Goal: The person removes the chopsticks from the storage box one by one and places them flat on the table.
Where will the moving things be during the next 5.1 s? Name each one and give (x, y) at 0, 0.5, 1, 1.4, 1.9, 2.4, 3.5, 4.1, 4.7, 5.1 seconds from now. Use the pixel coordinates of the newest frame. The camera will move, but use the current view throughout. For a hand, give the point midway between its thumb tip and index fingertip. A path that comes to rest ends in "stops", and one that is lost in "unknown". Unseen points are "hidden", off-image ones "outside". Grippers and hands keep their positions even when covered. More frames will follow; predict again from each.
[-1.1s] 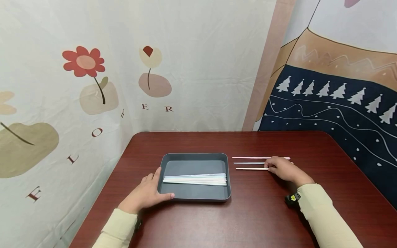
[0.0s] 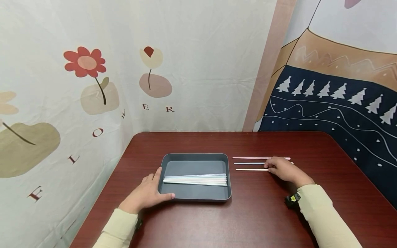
right hand: (262, 170) (254, 165) (240, 161) (224, 159) (208, 162) (198, 167) (192, 173) stops

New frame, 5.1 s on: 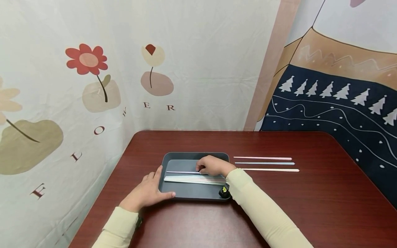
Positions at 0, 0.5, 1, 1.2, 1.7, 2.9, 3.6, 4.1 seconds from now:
lavender chopstick: (198, 172) (198, 172) (197, 171) (197, 171) (196, 168) (213, 164) (244, 167) (261, 170)
right hand: (193, 173) (192, 174) (193, 172) (192, 172) (192, 168) (211, 165) (241, 168) (258, 172)

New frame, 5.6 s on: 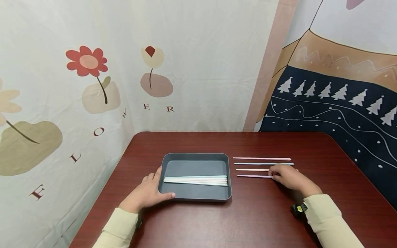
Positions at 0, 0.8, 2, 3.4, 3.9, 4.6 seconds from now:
right hand: (266, 178) (264, 175) (226, 163) (193, 170) (190, 173) (188, 177)

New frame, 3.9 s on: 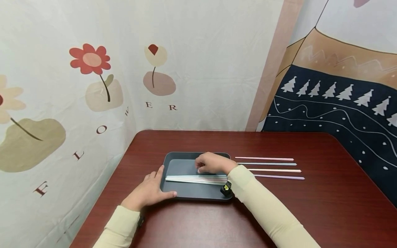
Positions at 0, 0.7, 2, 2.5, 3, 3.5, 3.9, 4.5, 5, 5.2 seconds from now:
light blue chopstick: (197, 176) (197, 176) (197, 173) (197, 172) (196, 166) (199, 160) (210, 159) (232, 162) (253, 170) (259, 171)
right hand: (192, 172) (190, 176) (190, 175) (190, 173) (189, 168) (194, 162) (205, 160) (227, 163) (247, 170) (253, 172)

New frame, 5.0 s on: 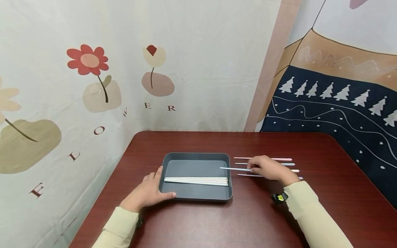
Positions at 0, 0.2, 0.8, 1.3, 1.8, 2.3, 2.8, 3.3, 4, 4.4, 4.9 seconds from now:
light blue chopstick: (251, 170) (258, 171) (271, 180) (273, 183) stops
right hand: (246, 171) (252, 172) (265, 180) (266, 184) (265, 186) (263, 182) (249, 175) (230, 172) (210, 170) (201, 171) (196, 171)

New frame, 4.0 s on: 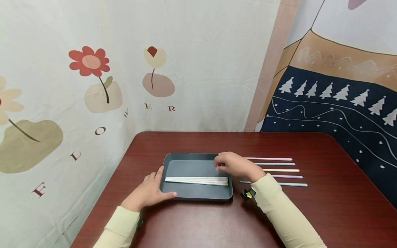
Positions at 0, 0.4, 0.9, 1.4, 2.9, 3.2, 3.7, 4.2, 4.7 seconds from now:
pale green chopstick: (197, 178) (197, 178) (197, 178) (197, 178) (198, 175) (197, 175) (197, 174) (196, 170) (203, 168)
right hand: (210, 170) (202, 171) (196, 171) (193, 173) (192, 176) (192, 176) (191, 174) (190, 171) (198, 168)

